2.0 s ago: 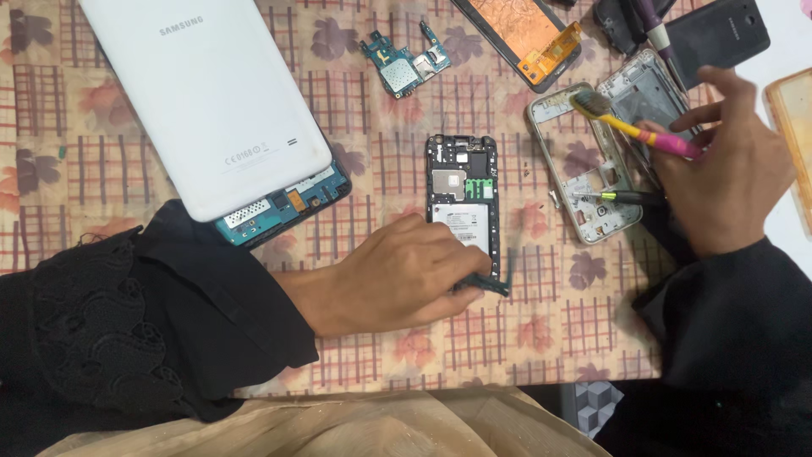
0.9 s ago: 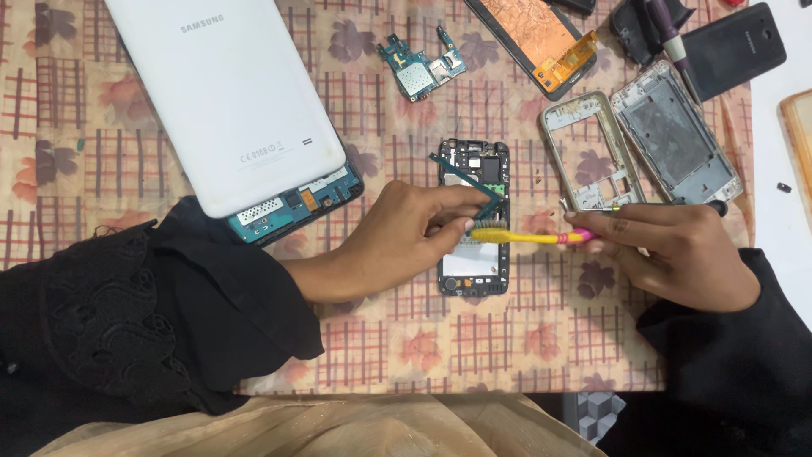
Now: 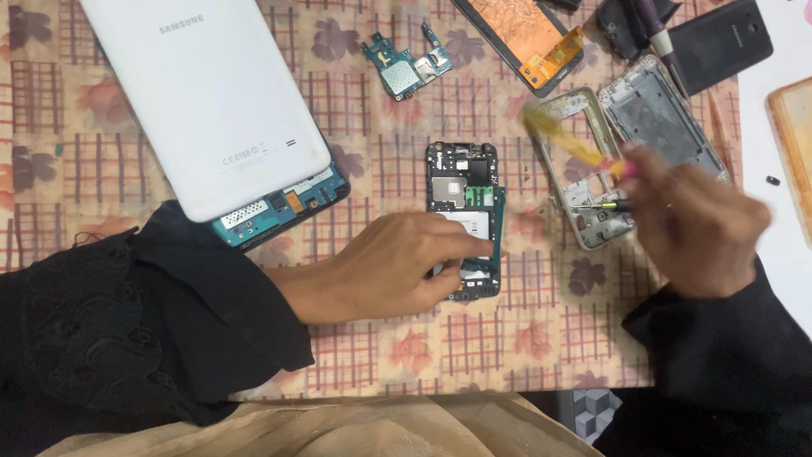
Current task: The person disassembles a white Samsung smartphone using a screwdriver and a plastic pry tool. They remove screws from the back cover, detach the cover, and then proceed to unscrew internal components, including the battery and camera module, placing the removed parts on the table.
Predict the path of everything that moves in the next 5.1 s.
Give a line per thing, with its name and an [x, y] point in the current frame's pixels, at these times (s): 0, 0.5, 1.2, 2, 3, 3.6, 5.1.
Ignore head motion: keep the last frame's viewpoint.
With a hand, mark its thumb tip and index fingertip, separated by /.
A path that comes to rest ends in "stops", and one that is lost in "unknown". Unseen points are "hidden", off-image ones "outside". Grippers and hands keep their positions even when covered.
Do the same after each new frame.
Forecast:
pink and yellow toothbrush: [606, 163] [668, 130] [683, 131] stops
green and black screwdriver: [622, 206] [622, 206] [665, 185] [603, 253] [521, 230] [523, 241] [561, 251]
L-shaped blue circuit board: [497, 241] [471, 173] [333, 131] [333, 131] [333, 131] [333, 131] hidden
blue phone motherboard: [407, 66] [407, 66] [413, 64] [513, 213] [465, 180] [457, 189] [467, 178]
left hand: [453, 270]/[484, 252] [438, 224]/[446, 203] [398, 108]/[392, 23] [485, 203]/[536, 160] [451, 190]/[478, 138] [442, 207]/[470, 152] [453, 229]/[433, 179]
right hand: [641, 179]/[637, 152] [656, 150]/[679, 127] [675, 160]/[666, 141] [562, 242]/[608, 234] [510, 212]/[504, 195] [516, 216]/[505, 203] [523, 220]/[532, 217]

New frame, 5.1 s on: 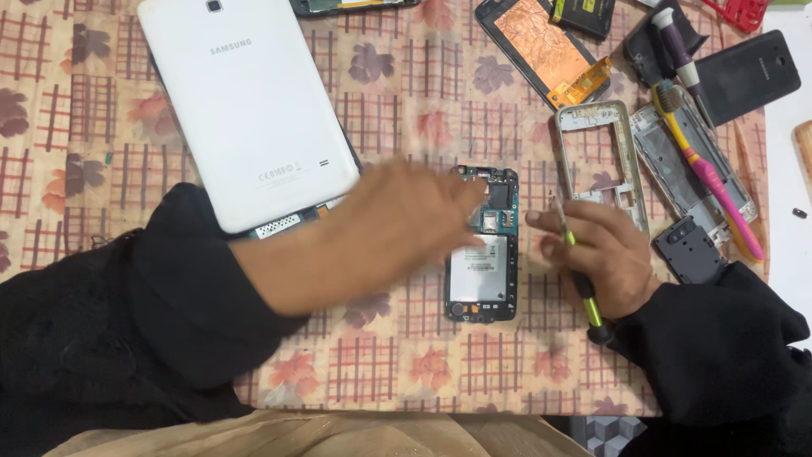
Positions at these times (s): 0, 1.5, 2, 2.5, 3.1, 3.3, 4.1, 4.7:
green and black screwdriver: [580, 274] [603, 277] [594, 283] [592, 271] [535, 345] [536, 343] [531, 353] [530, 356]
L-shaped blue circuit board: hidden [526, 288] [519, 309] [511, 293] [493, 323] [489, 319] [484, 310] [484, 305]
left hand: [473, 246]/[456, 198] [495, 293]/[505, 282] [486, 296]/[498, 286] [483, 300]/[499, 290] [471, 304]/[491, 294] [476, 306]/[491, 294] [488, 288]/[507, 277] [484, 284]/[503, 280]
right hand: [542, 242]/[551, 239] [541, 281]/[562, 262] [530, 281]/[546, 273] [532, 262]/[535, 251] [525, 344]/[512, 316] [514, 329]/[516, 309] [520, 335]/[506, 322] [519, 335]/[505, 330]

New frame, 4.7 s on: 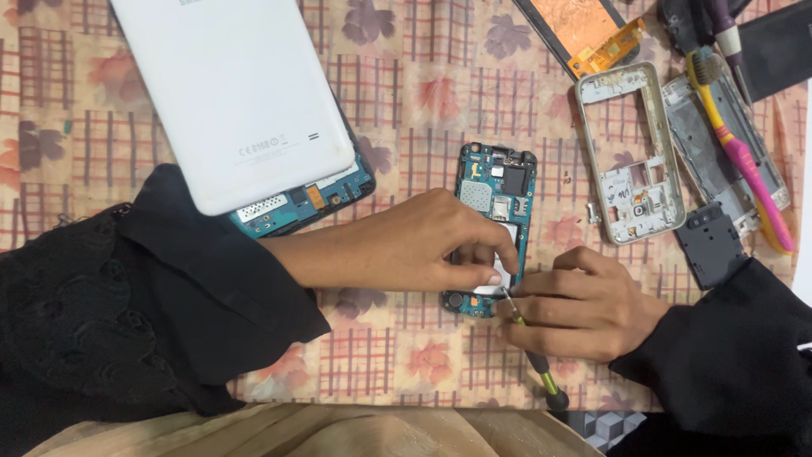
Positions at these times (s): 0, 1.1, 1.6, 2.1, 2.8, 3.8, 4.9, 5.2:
green and black screwdriver: [534, 353] [535, 363] [533, 361] [533, 362] [540, 352] [542, 361] [573, 384] [586, 307]
L-shaped blue circuit board: [492, 306] [491, 306] [489, 305] [490, 304] [489, 303] [505, 296] [517, 302] [517, 302]
left hand: [488, 277]/[507, 272] [476, 295]/[489, 281] [477, 297]/[484, 283] [474, 301]/[473, 287] [475, 296]/[475, 283] [474, 288]/[476, 273] [392, 231]/[421, 192] [439, 257]/[419, 199]
right hand: [523, 330]/[508, 325] [525, 327]/[511, 329] [525, 330]/[509, 329] [523, 328]/[507, 326] [518, 329]/[507, 322] [525, 336]/[513, 333] [530, 374]/[548, 339] [545, 249]/[575, 274]

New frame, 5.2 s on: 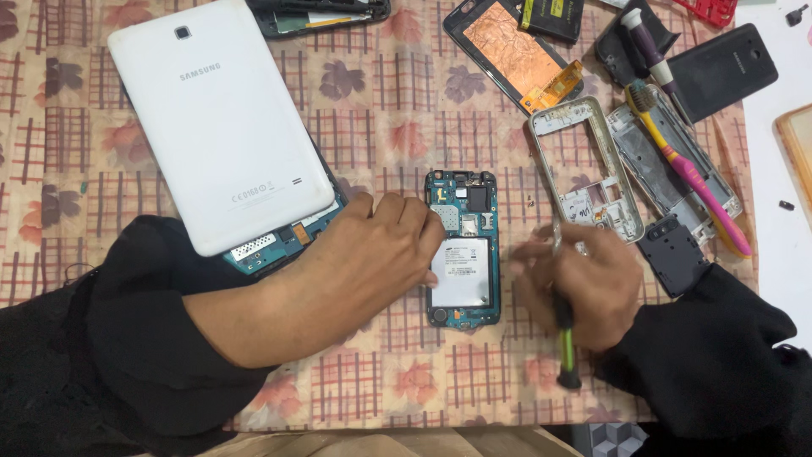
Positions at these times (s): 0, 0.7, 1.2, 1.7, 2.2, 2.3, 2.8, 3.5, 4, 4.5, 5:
green and black screwdriver: [563, 312] [647, 234] [642, 266] [657, 251] [619, 256] [609, 258] [592, 275] [564, 281] [620, 216] [621, 164] [612, 156]
white phone midframe: [585, 174] [599, 146] [519, 243] [589, 181] [567, 179] [519, 196] [488, 238] [469, 246] [468, 251] [470, 265] [475, 271]
opened black phone body: [462, 250] [462, 250] [462, 250] [462, 250] [462, 250] [462, 250] [462, 250] [464, 256] [465, 264] [468, 277] [472, 284]
left hand: [422, 277]/[397, 223] [437, 308]/[424, 213] [494, 267]/[476, 125] [469, 215]/[439, 199] [454, 195]/[455, 127] [450, 179]/[458, 126] [446, 189]/[441, 152] [455, 213]/[457, 164] [465, 257]/[470, 150] [458, 266]/[461, 152] [462, 273]/[483, 144]
right hand: [520, 260]/[549, 282] [602, 181]/[636, 178] [577, 246]/[613, 229] [647, 229]/[598, 219] [552, 257]/[566, 226] [547, 261]/[576, 236] [533, 268]/[550, 261] [516, 257]/[543, 250] [575, 208]/[631, 178] [647, 156]/[634, 101] [508, 281]/[527, 210]

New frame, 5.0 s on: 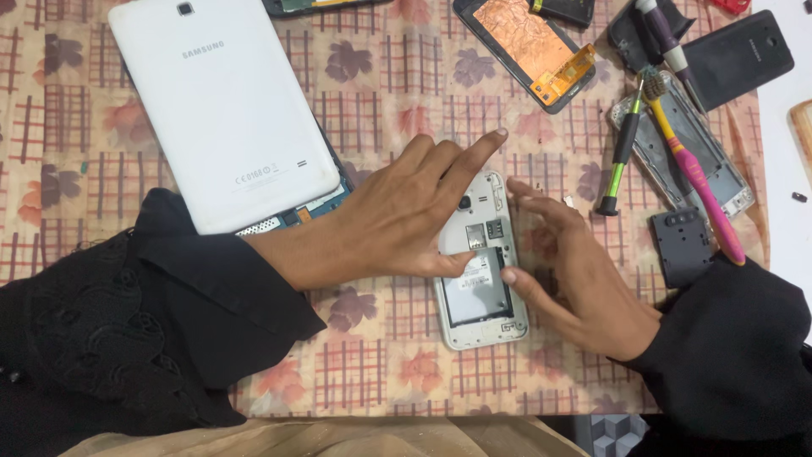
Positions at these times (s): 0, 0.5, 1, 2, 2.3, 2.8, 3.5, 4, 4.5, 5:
white phone midframe: [480, 260] [477, 266] [469, 278] [478, 258] [471, 239] [478, 235] [475, 237] [481, 232] [477, 234] [477, 242]
opened black phone body: [478, 270] [476, 276] [466, 288] [477, 268] [468, 249] [476, 245] [485, 244] [478, 242] [475, 244] [475, 251]
left hand: [467, 262]/[491, 132] [470, 267]/[475, 154] [454, 276]/[462, 181] [468, 348]/[476, 200] [445, 325]/[471, 178] [443, 322]/[476, 197] [444, 318]/[464, 259] [463, 287]/[476, 179] [451, 303]/[473, 182] [452, 327]/[476, 189]
right hand: [512, 269]/[532, 199] [522, 250]/[538, 195] [522, 249]/[538, 199] [515, 261]/[515, 251] [504, 326]/[495, 314] [501, 323]/[498, 298] [506, 318]/[498, 301] [492, 321]/[495, 300] [502, 325]/[486, 308] [503, 338]/[494, 314]

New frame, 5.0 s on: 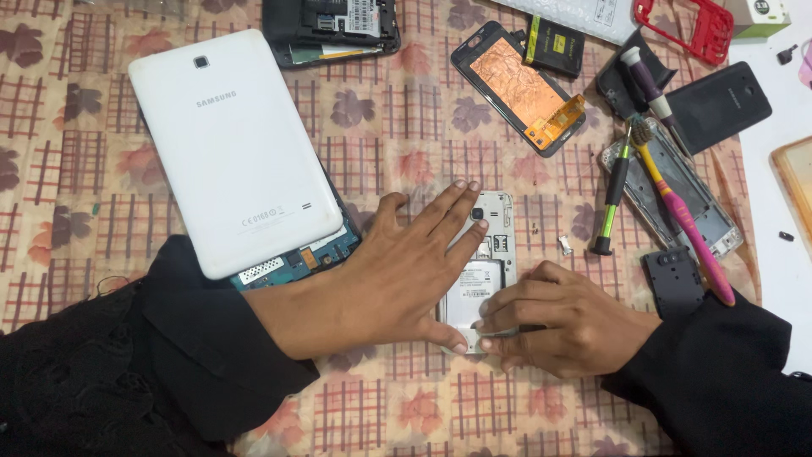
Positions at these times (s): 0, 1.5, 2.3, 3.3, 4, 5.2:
green and black screwdriver: [615, 185] [615, 185] [615, 185] [615, 185] [666, 178] [648, 175]
white phone midframe: [478, 272] [494, 280] [502, 298] [464, 263] stops
opened black phone body: [476, 282] [487, 294] [497, 312] [463, 273] stops
left hand: [454, 357]/[477, 220] [482, 261]/[484, 191] [490, 269]/[486, 245] [458, 245]/[463, 177] [465, 266]/[470, 178] [465, 267]/[473, 186]
right hand: [505, 369]/[496, 345] [578, 265]/[609, 221] [542, 278]/[541, 255] [645, 223]/[602, 213] [695, 204]/[720, 201] [611, 189]/[702, 133]

